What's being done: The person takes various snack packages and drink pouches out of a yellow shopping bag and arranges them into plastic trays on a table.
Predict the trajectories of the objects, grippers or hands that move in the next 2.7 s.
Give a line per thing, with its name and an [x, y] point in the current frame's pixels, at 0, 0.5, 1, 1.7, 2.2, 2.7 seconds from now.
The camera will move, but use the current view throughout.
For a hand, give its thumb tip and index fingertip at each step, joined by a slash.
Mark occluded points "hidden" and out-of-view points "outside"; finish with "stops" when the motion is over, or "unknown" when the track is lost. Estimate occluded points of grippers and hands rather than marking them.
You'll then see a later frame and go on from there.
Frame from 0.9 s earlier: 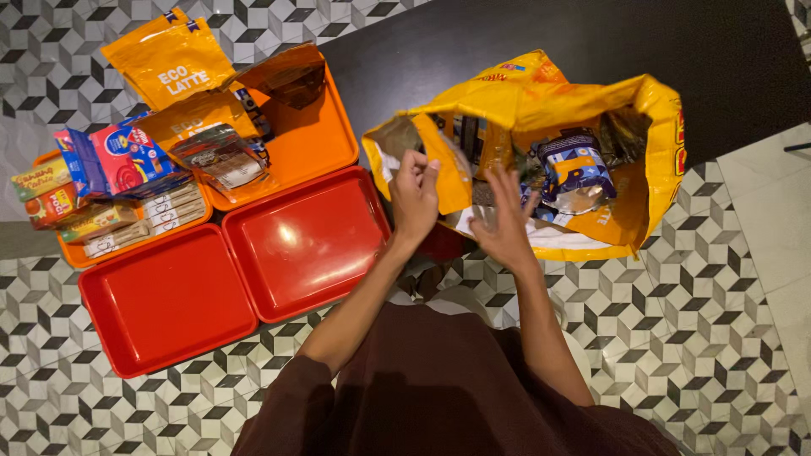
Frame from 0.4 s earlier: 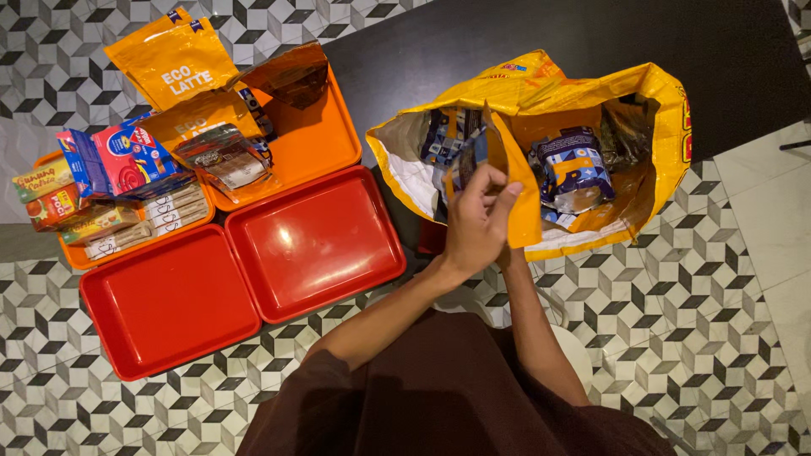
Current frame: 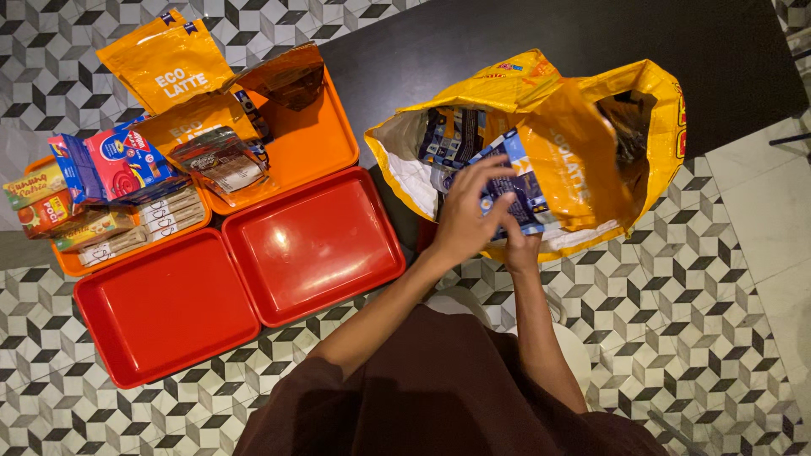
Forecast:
orange and blue Eco Latte pouch: [551, 171] [561, 164] [515, 158] [454, 191] [422, 262] [370, 283]
left hand: [510, 196]/[508, 173] [500, 253]/[487, 172] [482, 246]/[454, 176] [413, 269]/[436, 240] [426, 311]/[410, 282] [379, 328]/[360, 299]
right hand: [504, 214]/[506, 200] [537, 204]/[534, 178] [520, 243]/[511, 200] [473, 266]/[474, 227] [448, 314]/[449, 277] [397, 329]/[396, 286]

